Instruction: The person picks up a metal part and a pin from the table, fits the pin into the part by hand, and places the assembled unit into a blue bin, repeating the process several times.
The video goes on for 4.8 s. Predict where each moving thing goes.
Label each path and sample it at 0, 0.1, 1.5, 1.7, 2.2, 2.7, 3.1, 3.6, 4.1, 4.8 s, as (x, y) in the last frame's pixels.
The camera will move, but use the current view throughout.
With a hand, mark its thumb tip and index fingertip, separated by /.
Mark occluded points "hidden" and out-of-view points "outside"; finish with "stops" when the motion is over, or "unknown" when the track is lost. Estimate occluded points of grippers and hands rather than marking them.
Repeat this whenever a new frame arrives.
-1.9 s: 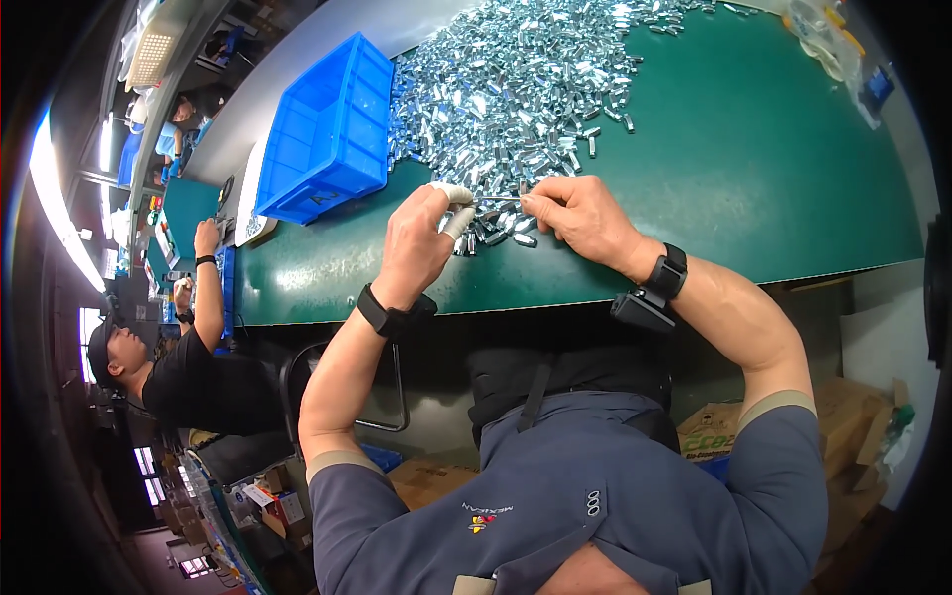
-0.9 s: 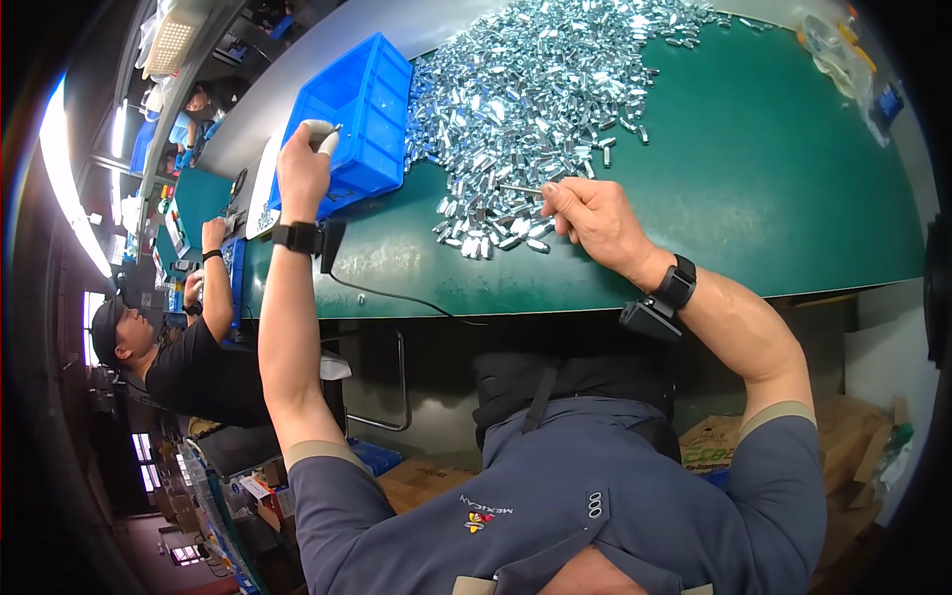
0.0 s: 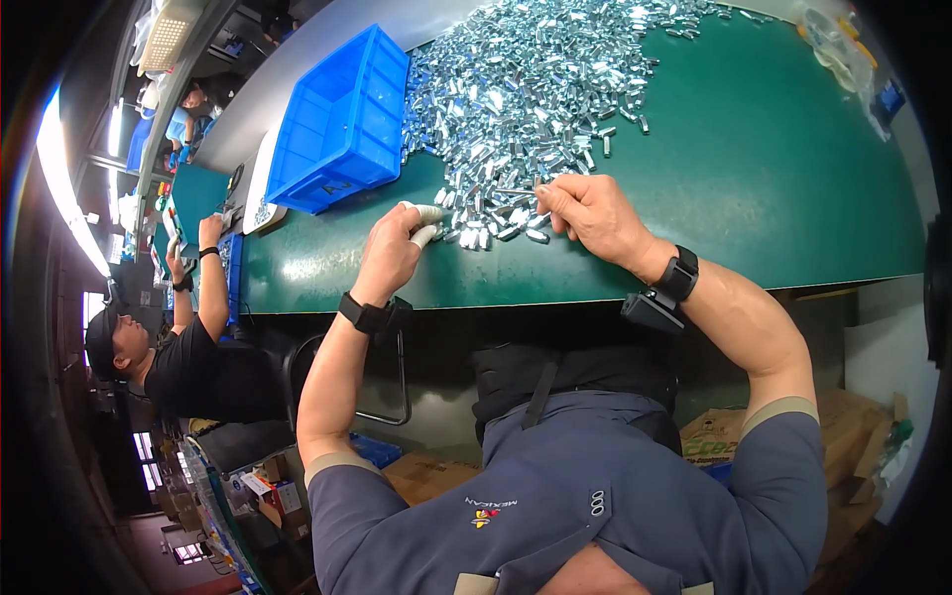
thin steel pin: (516, 192) (516, 195) (532, 186) (531, 189) (522, 201) (513, 213) (516, 211) (524, 189) (523, 192) (516, 200)
small silver metal sleeve: (443, 225) (442, 218) (389, 148) hidden hidden hidden hidden hidden hidden hidden
small silver metal sleeve: hidden hidden hidden hidden (452, 233) (480, 214) (499, 210) (320, 123) hidden hidden
small silver metal sleeve: hidden hidden hidden hidden hidden hidden hidden hidden (443, 193) (442, 213)
left hand: (433, 227)/(434, 216) (434, 226)/(435, 216) (387, 158)/(381, 148) (334, 136)/(330, 128) (445, 245)/(446, 226) (469, 215)/(468, 202) (498, 218)/(494, 203) (320, 127)/(309, 123) (441, 201)/(437, 189) (436, 220)/(429, 207)
right hand: (541, 189)/(544, 217) (538, 192)/(543, 218) (554, 174)/(553, 208) (552, 175)/(555, 209) (543, 188)/(548, 220) (535, 203)/(542, 228) (534, 203)/(542, 231) (544, 178)/(550, 215) (542, 184)/(549, 219) unknown

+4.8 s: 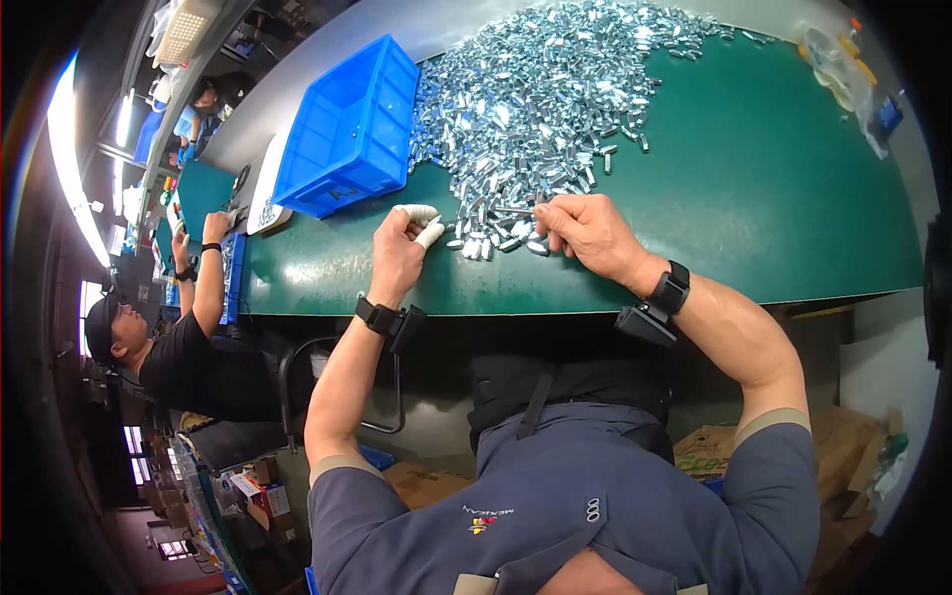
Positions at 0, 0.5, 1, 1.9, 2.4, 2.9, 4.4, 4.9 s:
thin steel pin: (518, 212) (512, 218) (514, 217) (533, 198) (526, 207) (512, 225) (537, 201) (525, 208)
small silver metal sleeve: (445, 223) (490, 218) (491, 217) hidden hidden hidden hidden hidden
small silver metal sleeve: hidden hidden hidden (445, 227) (447, 226) (484, 233) hidden hidden
left hand: (439, 229)/(433, 216) (489, 226)/(483, 212) (485, 228)/(480, 213) (372, 141)/(365, 132) (442, 231)/(440, 220) (491, 235)/(488, 223) (396, 155)/(391, 143) (451, 244)/(450, 231)

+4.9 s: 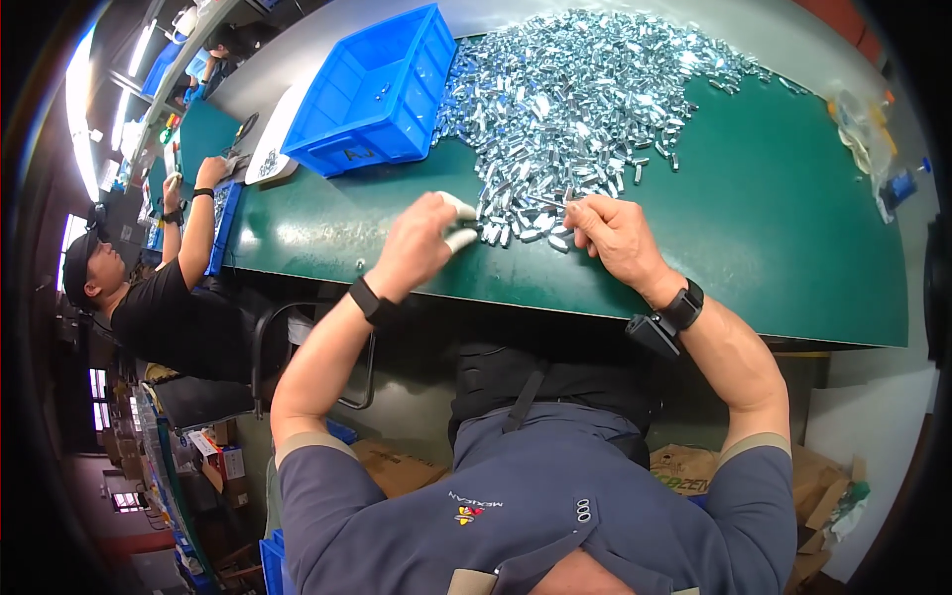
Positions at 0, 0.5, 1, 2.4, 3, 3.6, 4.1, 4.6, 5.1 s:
thin steel pin: (550, 202) (532, 231) (542, 213) (545, 228) (545, 203) (539, 209) (547, 224) (550, 221) hidden
small silver metal sleeve: (473, 226) (508, 231) (526, 219) hidden hidden hidden hidden hidden hidden
small silver metal sleeve: hidden hidden hidden (533, 226) (380, 91) hidden hidden hidden hidden
small silver metal sleeve: hidden hidden hidden hidden hidden (490, 199) (538, 225) (544, 228) (562, 221)
left hand: (465, 225)/(467, 212) (500, 238)/(501, 225) (517, 230)/(522, 216) (525, 236)/(528, 220) (389, 99)/(382, 88) (484, 209)/(482, 195) (529, 232)/(534, 219) (538, 237)/(537, 227) (552, 226)/(552, 212)
right hand: (572, 204)/(571, 229) (556, 231)/(560, 246) (563, 210)/(565, 241) (554, 224)/(560, 250) (567, 203)/(566, 222) (564, 213)/(560, 223) (557, 219)/(563, 239) (558, 219)/(567, 246) (567, 209)/(567, 227)

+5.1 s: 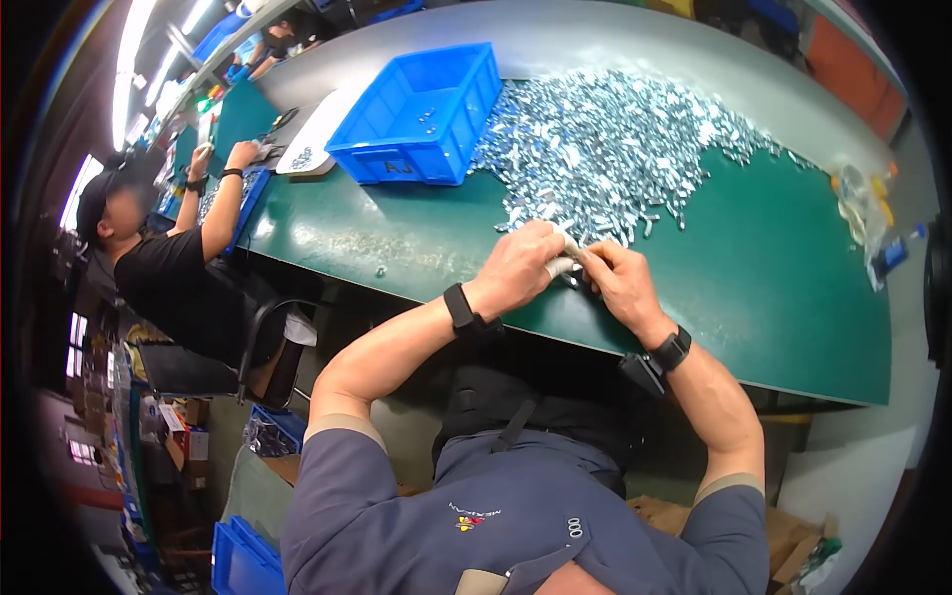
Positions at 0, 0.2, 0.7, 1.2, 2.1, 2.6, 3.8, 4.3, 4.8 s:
thin steel pin: hidden hidden hidden (584, 285) (551, 310) (508, 261) (510, 296) (509, 297) (512, 271)
small silver metal sleeve: hidden hidden hidden hidden (477, 234) (480, 266) (503, 302) (499, 300) (486, 267)
left hand: (567, 264)/(570, 251) (574, 266)/(576, 253) (445, 124)/(440, 115) (512, 272)/(512, 249) (472, 242)/(472, 228) (471, 274)/(472, 263) (496, 309)/(500, 295) (493, 308)/(495, 292) (479, 272)/(478, 260)
right hand: (584, 250)/(581, 267) (589, 252)/(587, 273) (618, 234)/(611, 265) (603, 268)/(602, 281) (569, 284)/(569, 287) (530, 259)/(528, 265) (514, 299)/(531, 298) (511, 304)/(526, 299) (534, 280)/(539, 279)

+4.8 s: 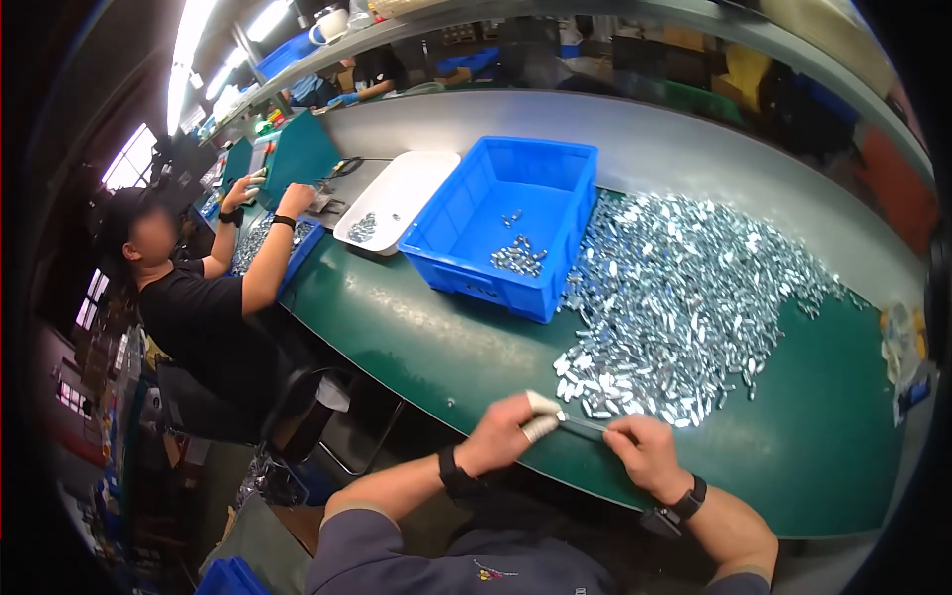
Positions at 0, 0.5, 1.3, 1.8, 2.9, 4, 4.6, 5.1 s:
thin steel pin: (586, 424) (576, 426) (594, 401) (591, 419) (596, 401) stops
small silver metal sleeve: hidden hidden (566, 391) (583, 415) hidden hidden hidden hidden
small silver metal sleeve: hidden hidden hidden hidden (549, 369) (528, 270) hidden hidden
small silver metal sleeve: hidden hidden hidden hidden hidden hidden (559, 349) (571, 379)
left hand: (552, 420)/(554, 409) (513, 262)/(514, 248) (553, 396)/(561, 385) (569, 419)/(581, 409) (539, 375)/(545, 363) (522, 288)/(526, 273) (554, 354)/(565, 338) (567, 379)/(569, 360)
right hand: (606, 438)/(610, 436) (597, 432)/(600, 430) (613, 411)/(614, 415) (604, 422)/(606, 430) (615, 409)/(615, 421) stops

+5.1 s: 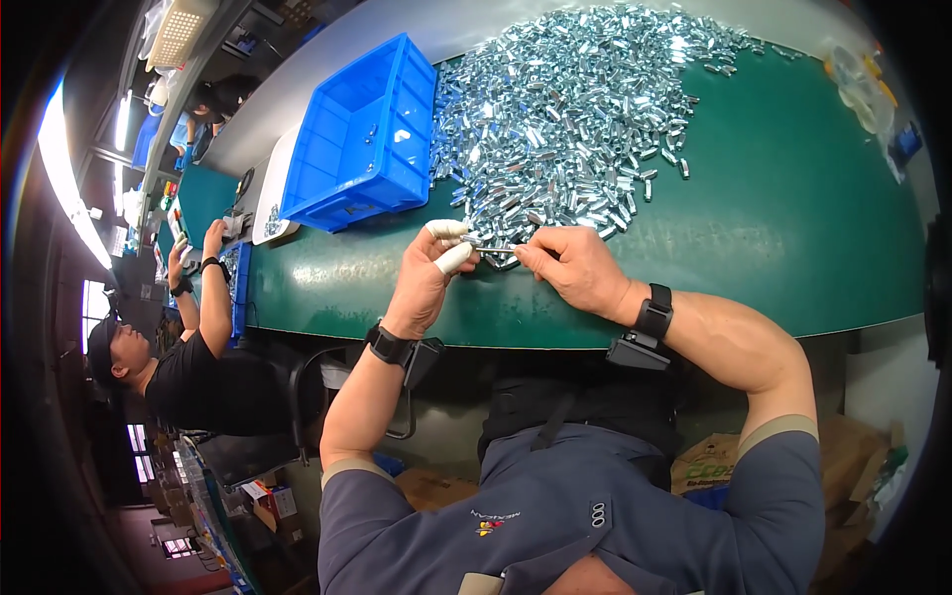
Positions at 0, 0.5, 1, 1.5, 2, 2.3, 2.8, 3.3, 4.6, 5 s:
small silver metal sleeve: (473, 245) (490, 255) (348, 164) hidden hidden hidden hidden hidden hidden hidden
small silver metal sleeve: hidden hidden (460, 265) (464, 262) (462, 258) (475, 263) (413, 212) hidden hidden hidden
small silver metal sleeve: hidden hidden hidden hidden hidden hidden hidden hidden (464, 244) (486, 249)
left hand: (466, 247)/(463, 229) (485, 263)/(482, 245) (353, 173)/(343, 164) (456, 270)/(453, 256) (455, 257)/(456, 244) (461, 262)/(460, 248) (409, 218)/(400, 207) (403, 181)/(399, 163) (464, 250)/(458, 231) (480, 259)/(476, 241)

